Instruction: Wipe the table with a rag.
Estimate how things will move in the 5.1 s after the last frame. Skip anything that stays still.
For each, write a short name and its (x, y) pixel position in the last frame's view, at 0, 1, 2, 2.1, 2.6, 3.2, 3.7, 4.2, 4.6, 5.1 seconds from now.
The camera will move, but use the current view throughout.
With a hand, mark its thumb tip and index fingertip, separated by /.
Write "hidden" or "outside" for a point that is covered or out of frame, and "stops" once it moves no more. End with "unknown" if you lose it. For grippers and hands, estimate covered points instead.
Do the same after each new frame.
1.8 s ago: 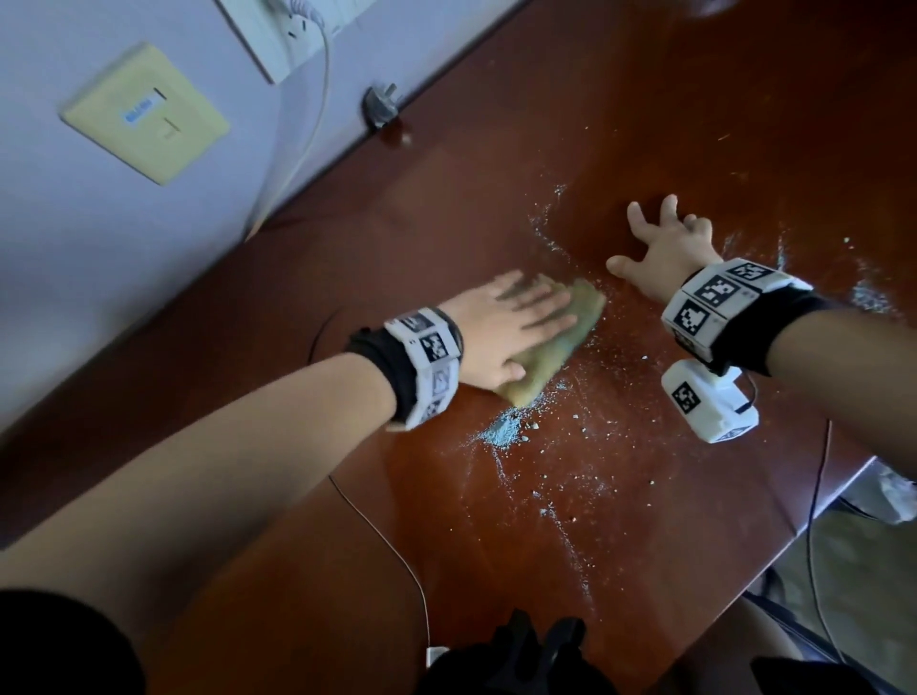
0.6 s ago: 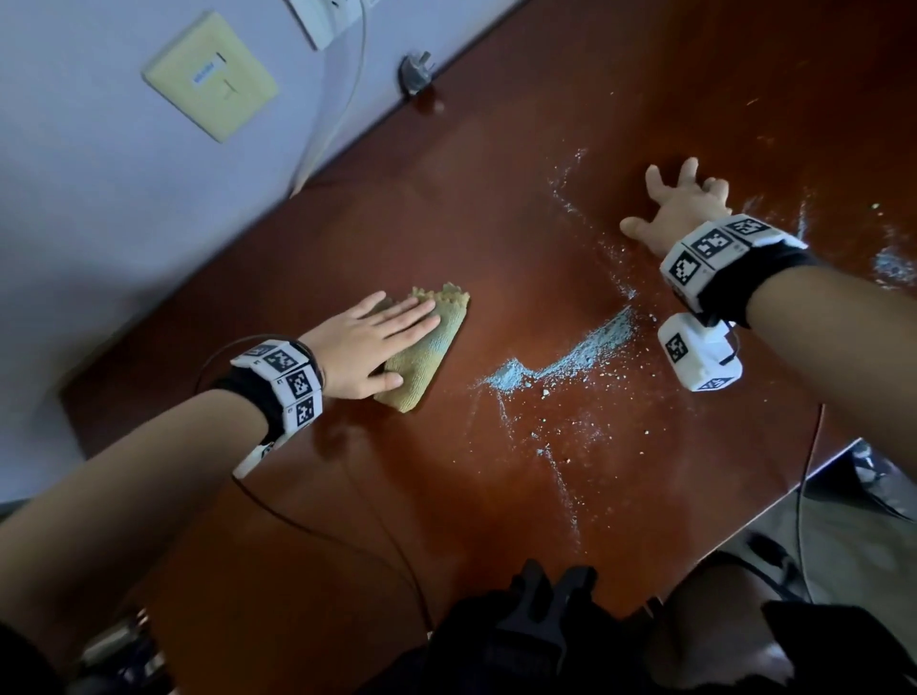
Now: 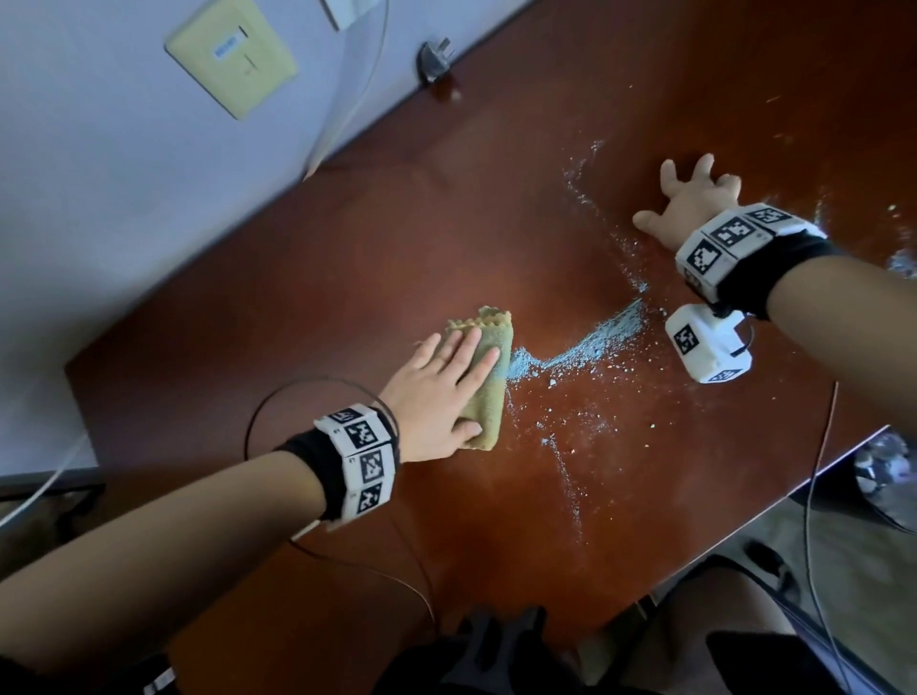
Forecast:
yellow-green rag: (480, 377) (482, 367) (564, 431) (586, 417) (438, 405) (354, 368) (269, 313) (454, 274) (296, 350) (422, 334)
left hand: (485, 421)/(497, 339) (486, 408)/(500, 331) (563, 476)/(577, 393) (584, 465)/(595, 382) (450, 451)/(438, 375) (373, 384)/(332, 333) (287, 318)/(237, 295) (466, 299)/(444, 238) (314, 358)/(265, 322) (431, 359)/(398, 299)

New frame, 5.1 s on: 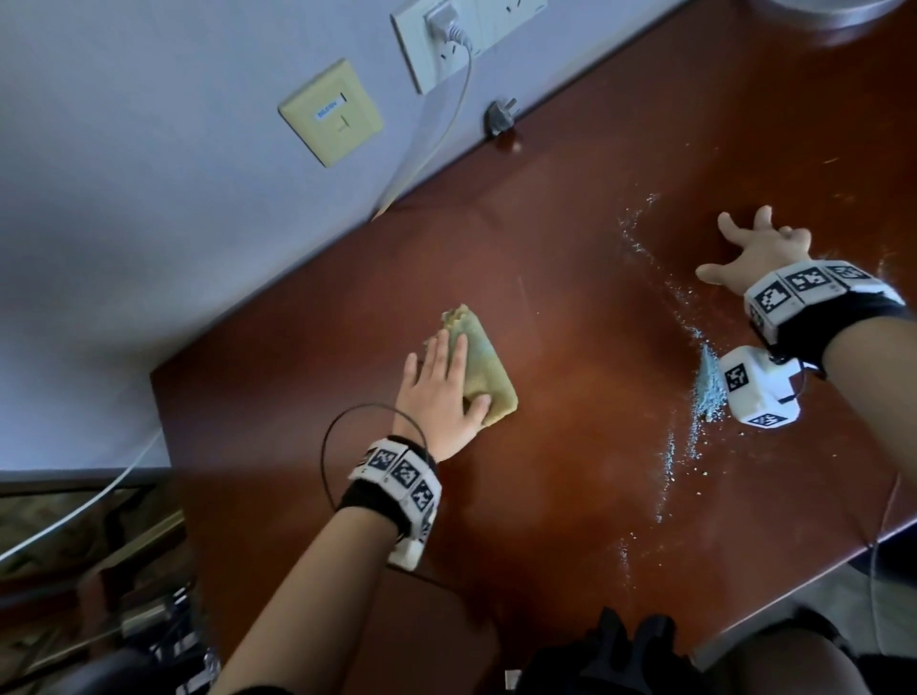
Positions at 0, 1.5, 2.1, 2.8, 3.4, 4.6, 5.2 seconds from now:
yellow-green rag: (476, 367) (477, 325) (534, 353) (572, 273) (522, 234) (615, 252) (577, 248)
left hand: (484, 391)/(456, 332) (479, 353)/(479, 286) (528, 383)/(539, 309) (559, 297)/(573, 235) (523, 254)/(512, 200) (508, 294)/(487, 241) (489, 321)/(447, 256)
right hand: (695, 265)/(724, 209) (698, 264)/(724, 210) (697, 265)/(725, 208) (698, 262)/(726, 208) (710, 268)/(723, 214) (634, 260)/(649, 214) (561, 274)/(556, 227)

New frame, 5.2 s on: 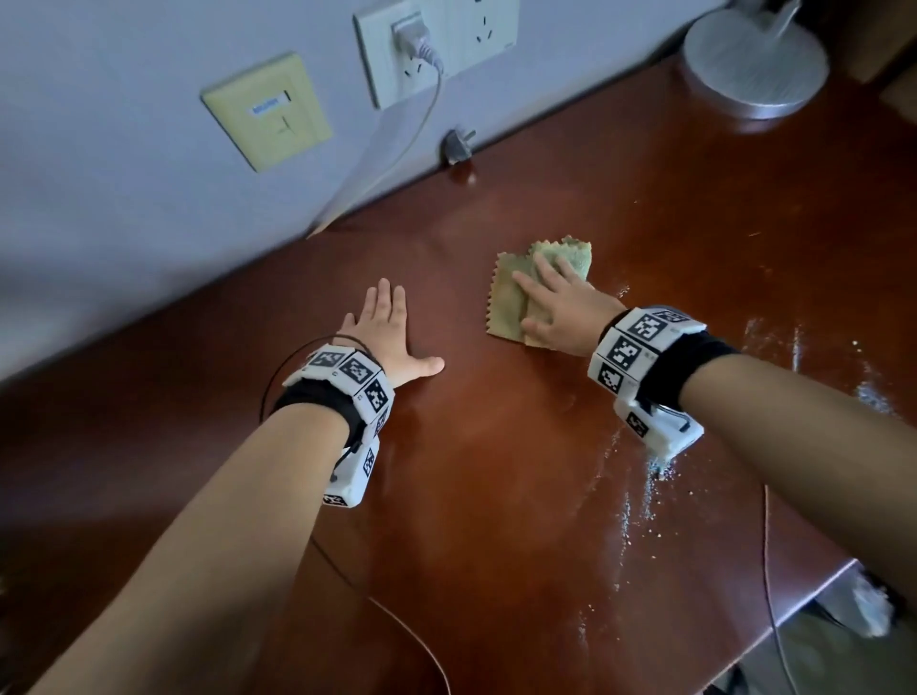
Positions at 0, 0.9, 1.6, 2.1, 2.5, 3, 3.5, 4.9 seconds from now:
yellow-green rag: (536, 291) (531, 159) (559, 257) (554, 258) (552, 258) (537, 205) (522, 201) (556, 121)
left hand: (440, 362)/(396, 287) (466, 309)/(400, 247) stops
right hand: (519, 317)/(514, 267) (511, 171)/(511, 134) (560, 248)/(534, 213) (580, 276)/(534, 252) (561, 253)/(552, 248) (526, 201)/(521, 196) (510, 189)/(507, 179) (557, 132)/(546, 104)

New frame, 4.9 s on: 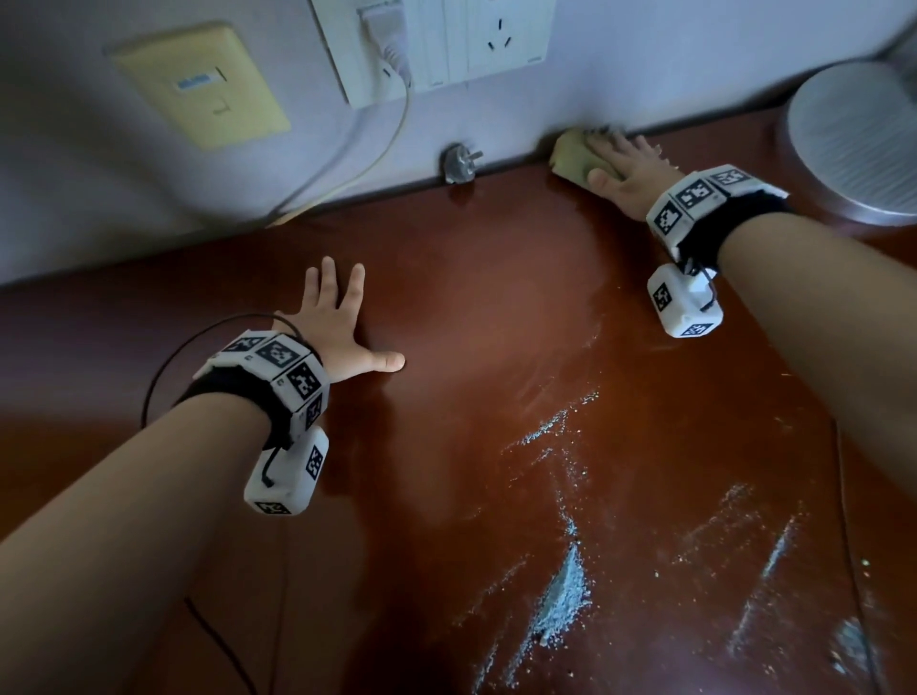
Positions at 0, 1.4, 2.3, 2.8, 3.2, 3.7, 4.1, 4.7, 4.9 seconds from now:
yellow-green rag: (592, 160) (695, 204) (725, 220) (733, 142) (681, 221) (621, 367) (735, 251) (765, 279) (688, 362)
right hand: (587, 175)/(587, 136) (718, 173)/(719, 137) (697, 236)/(699, 197) (703, 156)/(721, 129) (660, 243)/(648, 209) (614, 394)/(579, 349) (719, 269)/(716, 225) (741, 300)/(741, 253) (671, 396)/(661, 338)

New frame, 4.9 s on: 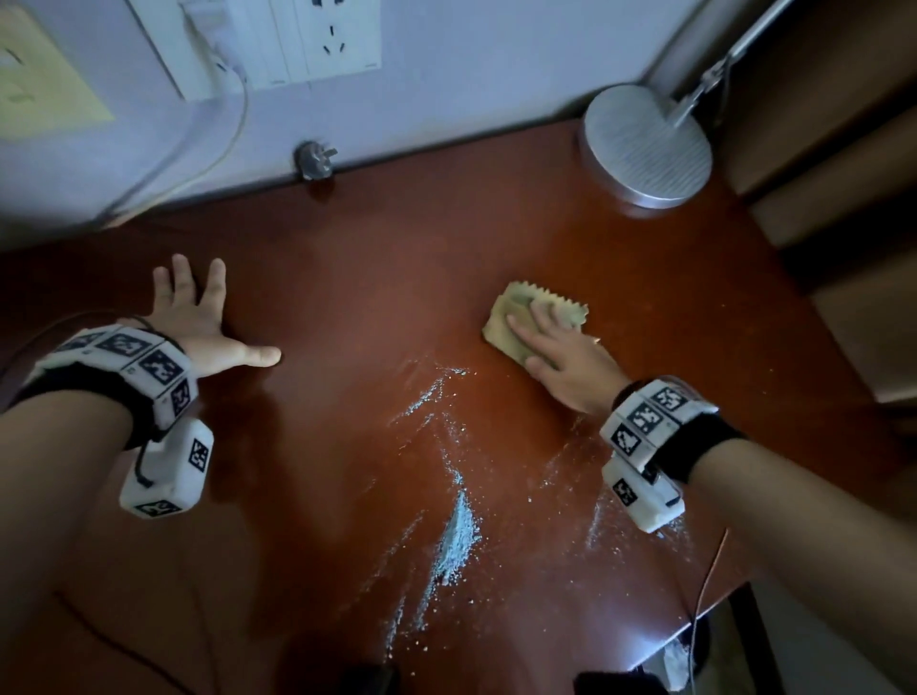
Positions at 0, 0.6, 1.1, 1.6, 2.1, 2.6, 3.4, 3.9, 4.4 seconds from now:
yellow-green rag: (533, 324) (610, 231) (552, 250) (473, 413) (475, 280) (396, 320) (308, 295) (150, 334) (296, 479)
left hand: (280, 356)/(217, 262) (278, 356)/(216, 262) (277, 357)/(215, 264) (265, 369)/(213, 295) (220, 517)/(190, 396) (217, 523)/(191, 397) (168, 558)/(127, 453) stops
right hand: (524, 353)/(512, 307) (593, 247)/(599, 208) (543, 270)/(532, 231) (480, 445)/(444, 399) (473, 302)/(459, 249) (410, 348)/(372, 302) (315, 328)/(280, 277) (180, 361)/(116, 339) (337, 482)/(259, 488)

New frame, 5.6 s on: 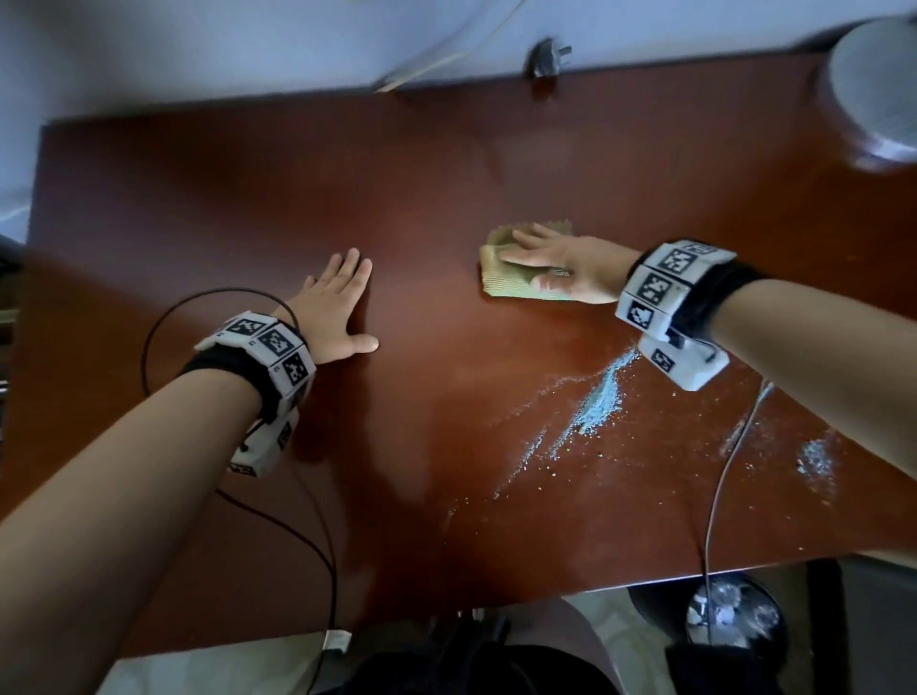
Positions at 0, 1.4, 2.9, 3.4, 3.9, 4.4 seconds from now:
yellow-green rag: (526, 261) (468, 336) (352, 488) (420, 531) (526, 478) (384, 561)
left hand: (376, 342)/(364, 261) (323, 404)/(327, 322) (273, 408)/(293, 341) stops
right hand: (531, 281)/(500, 250) (457, 362)/(446, 308) (333, 509)/(347, 453) (396, 552)/(427, 493) (508, 490)/(529, 444) (367, 578)/(379, 523)

